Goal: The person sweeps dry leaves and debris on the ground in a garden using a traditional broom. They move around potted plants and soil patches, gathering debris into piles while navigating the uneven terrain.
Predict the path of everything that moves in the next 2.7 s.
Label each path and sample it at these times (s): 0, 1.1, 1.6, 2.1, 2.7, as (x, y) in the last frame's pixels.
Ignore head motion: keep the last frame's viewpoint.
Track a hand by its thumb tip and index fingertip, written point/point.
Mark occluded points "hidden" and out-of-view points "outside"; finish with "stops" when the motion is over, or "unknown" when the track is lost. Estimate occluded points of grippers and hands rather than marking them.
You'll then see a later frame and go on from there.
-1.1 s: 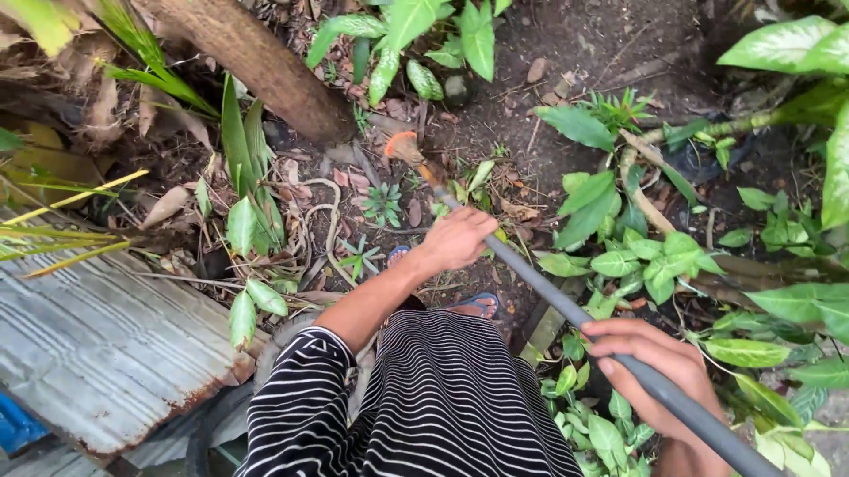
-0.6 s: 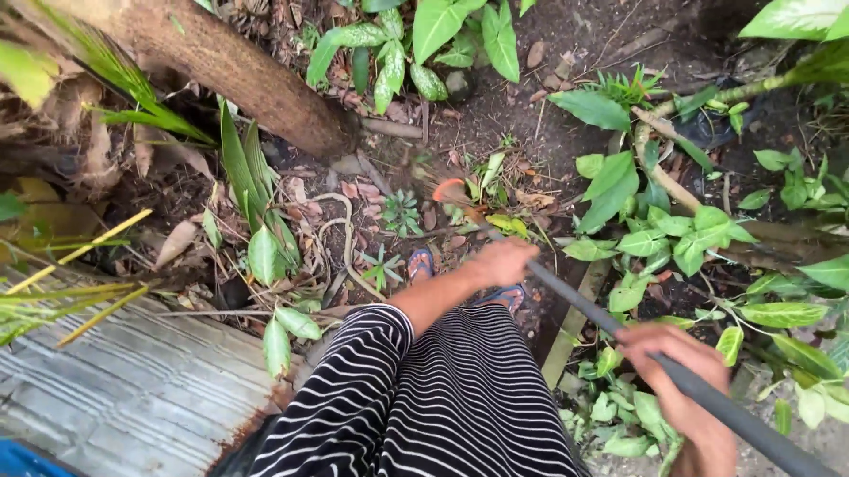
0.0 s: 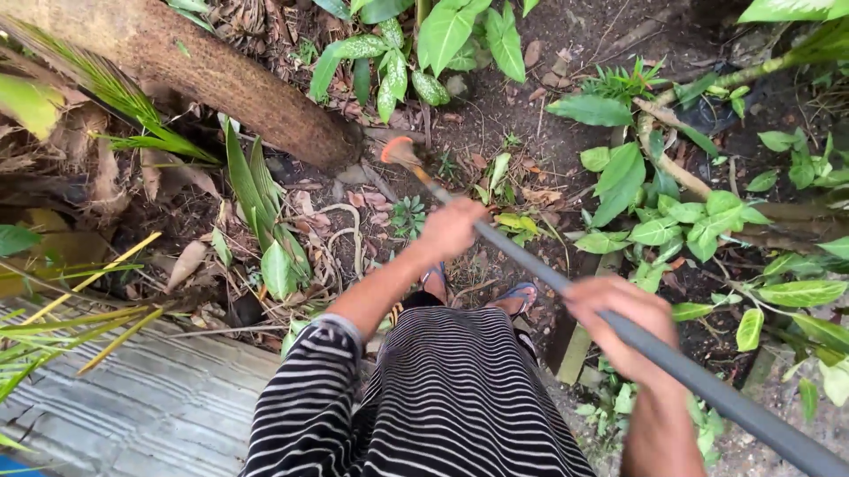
long broom with grey handle and orange head: (523, 257) (612, 312) (630, 308) (544, 252) (351, 121)
left hand: (477, 223)/(483, 224) (561, 287)/(568, 285) (555, 271)/(565, 272) (473, 210)/(485, 209) (314, 105)/(333, 95)
right hand: (578, 309)/(570, 308) (691, 376)/(675, 379) (771, 409)/(751, 391) (637, 322)/(620, 315) (342, 117)/(340, 106)

